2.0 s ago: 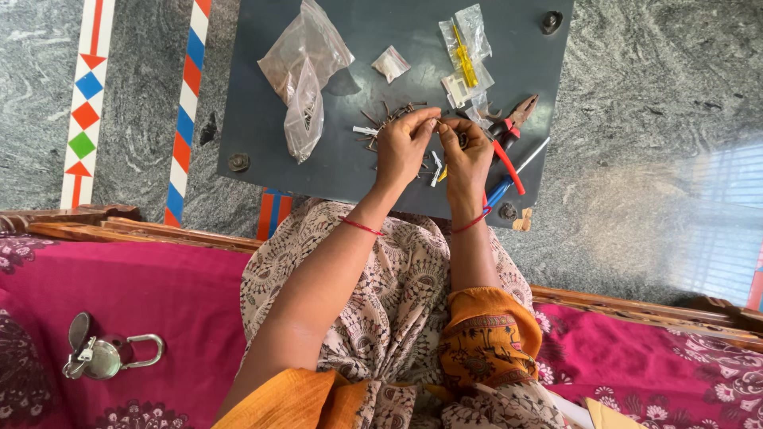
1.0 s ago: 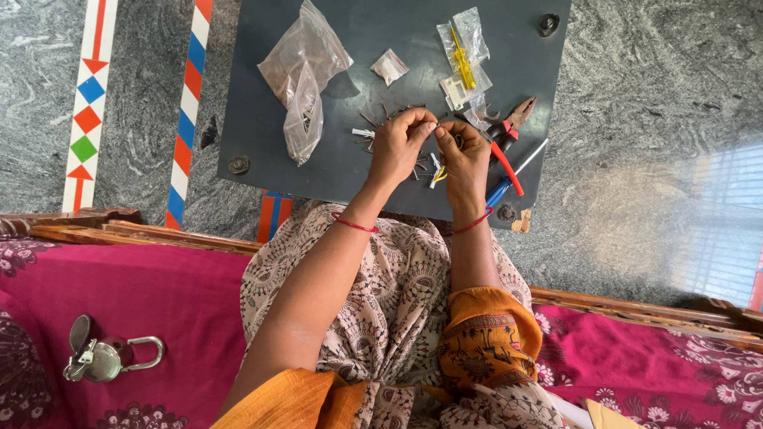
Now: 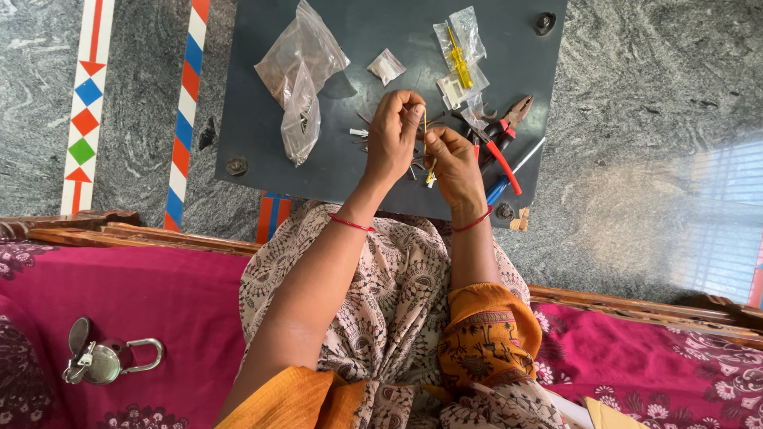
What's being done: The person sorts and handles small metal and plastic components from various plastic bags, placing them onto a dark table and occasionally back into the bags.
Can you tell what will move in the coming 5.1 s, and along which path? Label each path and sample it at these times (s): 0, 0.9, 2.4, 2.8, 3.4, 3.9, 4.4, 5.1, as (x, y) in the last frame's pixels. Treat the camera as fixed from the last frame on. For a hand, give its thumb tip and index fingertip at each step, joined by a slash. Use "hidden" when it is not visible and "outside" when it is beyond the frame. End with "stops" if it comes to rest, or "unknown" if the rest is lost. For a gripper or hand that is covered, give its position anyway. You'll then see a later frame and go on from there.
yellow wire: (426, 141) (450, 164) (441, 162) (442, 170) (440, 168) (438, 159) (440, 151) (432, 130)
left hand: (421, 104)/(419, 105) (446, 122)/(443, 117) (422, 123)/(425, 114) (429, 126)/(432, 114) (430, 130)/(433, 125) (431, 123)/(430, 123) (436, 124)/(434, 122) (385, 80)/(391, 79)
right hand: (431, 134)/(424, 137) (452, 130)/(450, 126) (440, 131)/(437, 133) (437, 131)/(436, 135) (439, 134)/(436, 137) (449, 126)/(435, 129) (457, 128)/(440, 129) (441, 134)/(438, 135)

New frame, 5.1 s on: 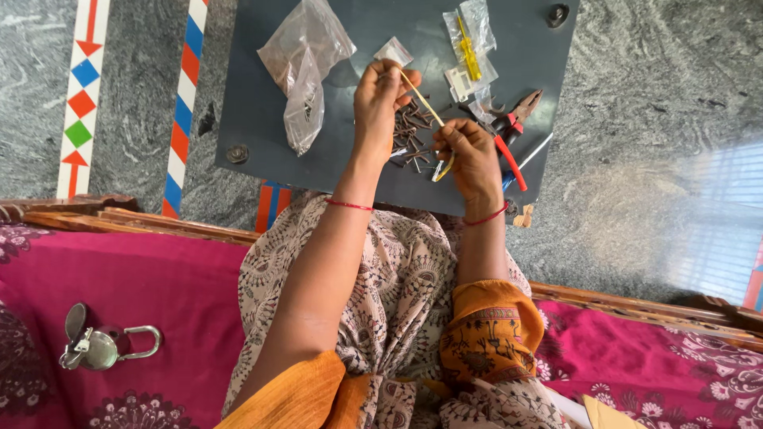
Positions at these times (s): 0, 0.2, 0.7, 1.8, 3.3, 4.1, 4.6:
yellow wire: (440, 123) (439, 120) (459, 157) (439, 139) (423, 150) (437, 141) (440, 134)
left hand: (393, 69)/(399, 68) (377, 62)/(383, 61) (448, 126)/(436, 120) (424, 118)/(420, 129) (440, 132)/(435, 133) (439, 130)/(433, 131) (441, 120)/(432, 124)
right hand: (449, 127)/(445, 128) (458, 127)/(457, 127) (458, 135)/(457, 129) (446, 149)/(449, 129) (452, 137)/(452, 119) (436, 144)/(440, 137) (449, 133)/(443, 136)

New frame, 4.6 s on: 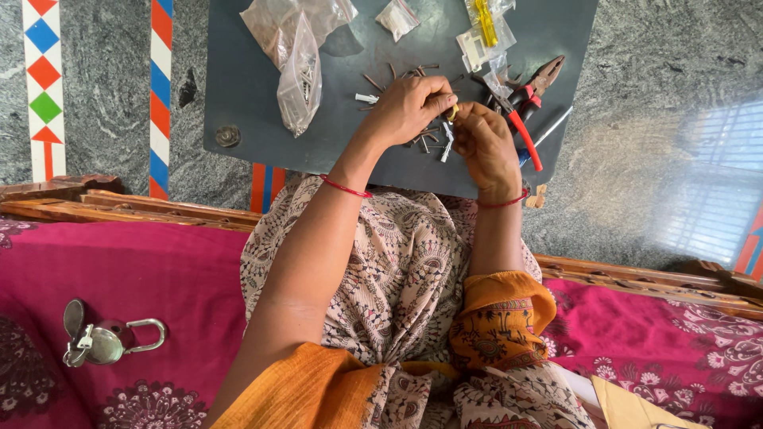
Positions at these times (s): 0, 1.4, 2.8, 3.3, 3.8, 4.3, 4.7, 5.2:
yellow wire: (453, 113) (474, 103) (465, 99) (462, 104) (464, 103) (468, 101) (478, 90) (489, 123)
left hand: (455, 98)/(443, 102) (448, 84)/(439, 93) (464, 98)/(465, 108) (462, 102)/(454, 98) (462, 97)/(458, 103) (458, 93)/(453, 99) (459, 87)/(454, 89) (469, 91)/(460, 77)
right hand: (464, 113)/(456, 116) (517, 95)/(507, 93) (467, 113)/(475, 92) (467, 108)/(472, 102) (468, 100)/(478, 100) (474, 105)/(480, 102) (500, 89)/(498, 92) (532, 99)/(529, 91)

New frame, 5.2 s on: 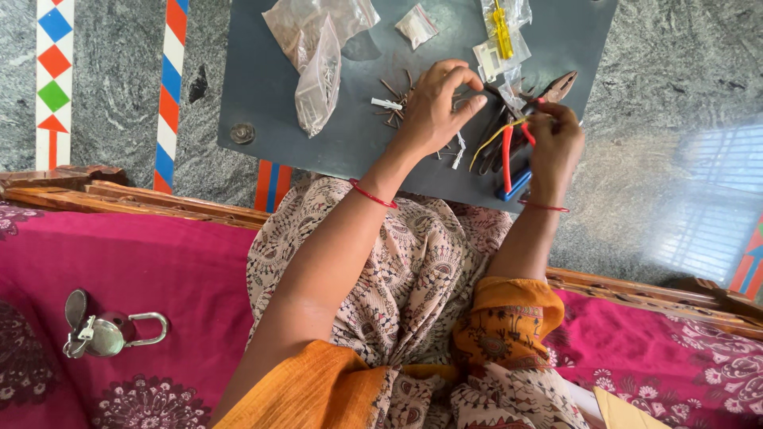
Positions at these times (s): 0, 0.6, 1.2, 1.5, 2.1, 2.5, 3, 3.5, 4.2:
yellow wire: (497, 133) (542, 132) stops
left hand: (483, 100)/(475, 87) (453, 120)/(449, 106) (389, 218)/(381, 209) (349, 212)/(343, 205) (401, 62)/(406, 61) (293, 59)/(301, 50) (269, 62)/(283, 57) (275, 62)/(291, 59) (282, 58)/(300, 54)
right hand: (540, 112)/(538, 104) (593, 162)/(591, 154) (475, 248)/(490, 245) (507, 251)/(521, 249) (461, 159)/(471, 155) (507, 101)/(510, 103) (442, 152)/(436, 144) (481, 102)/(479, 94) (437, 102)/(436, 94)

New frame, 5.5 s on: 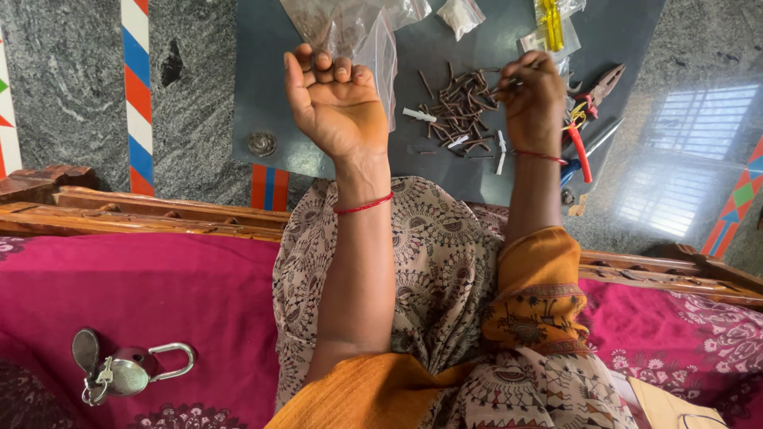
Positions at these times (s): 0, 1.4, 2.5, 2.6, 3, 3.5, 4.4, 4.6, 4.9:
white plastic wall plug: (418, 116) (418, 116) (418, 116) (418, 116) (416, 115) (406, 145) stops
left hand: (285, 63)/(305, 56) (295, 64)/(314, 55) (300, 64)/(319, 55) (299, 64)/(318, 55) (304, 64)/(323, 54) (304, 62)/(323, 53) (308, 61)/(326, 53) (307, 63)/(326, 54) (292, 64)/(311, 55)
right hand: (518, 73)/(518, 66) (523, 87)/(526, 87) (454, 113)/(456, 114) (454, 115)/(456, 113) (436, 111)/(441, 105) (422, 118)/(431, 111) (486, 66)/(480, 73) (460, 76)/(463, 66) (453, 82)/(454, 77)

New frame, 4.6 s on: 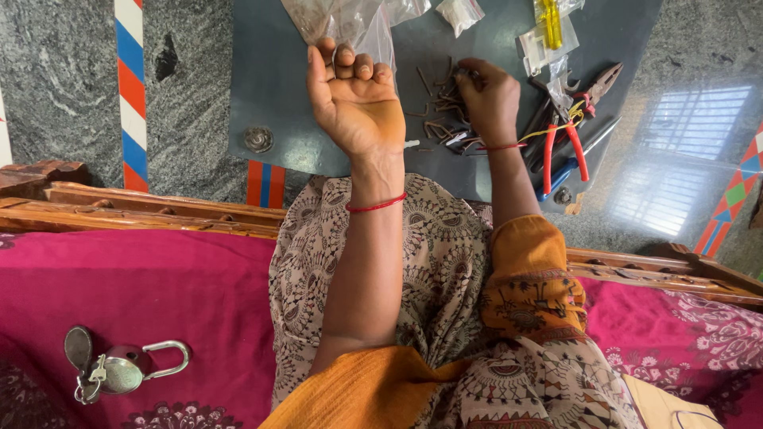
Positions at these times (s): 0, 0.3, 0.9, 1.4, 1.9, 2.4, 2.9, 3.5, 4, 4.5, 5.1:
small clear zip bag of metal parts: (376, 45) (376, 45) (375, 55) (394, 110) (383, 121) (380, 100) (395, 98) (401, 88) (543, 17) stops
handful of dark nails: hidden hidden (441, 46) (454, 47) (435, 23) (413, 93) hidden hidden hidden hidden hidden
left hand: (309, 57)/(328, 49) (294, 58)/(314, 49) (394, 69)/(367, 49) (382, 120)/(379, 110) (370, 128)/(368, 118) (374, 85)/(367, 79) (381, 83)/(377, 77) (384, 61)/(385, 46) (349, 30)/(347, 12) (349, 26)/(349, 9) (356, 25)/(356, 11)
right hand: (462, 74)/(464, 63) (455, 80)/(455, 75) (485, 13)/(434, 22) (474, 15)/(452, 22) (409, 15)/(417, 9) (452, 58)/(405, 69) (466, 69)/(415, 66) (442, 84)/(436, 66) (565, 19)/(572, 15) (504, 123)/(500, 117) (477, 131)/(481, 126)

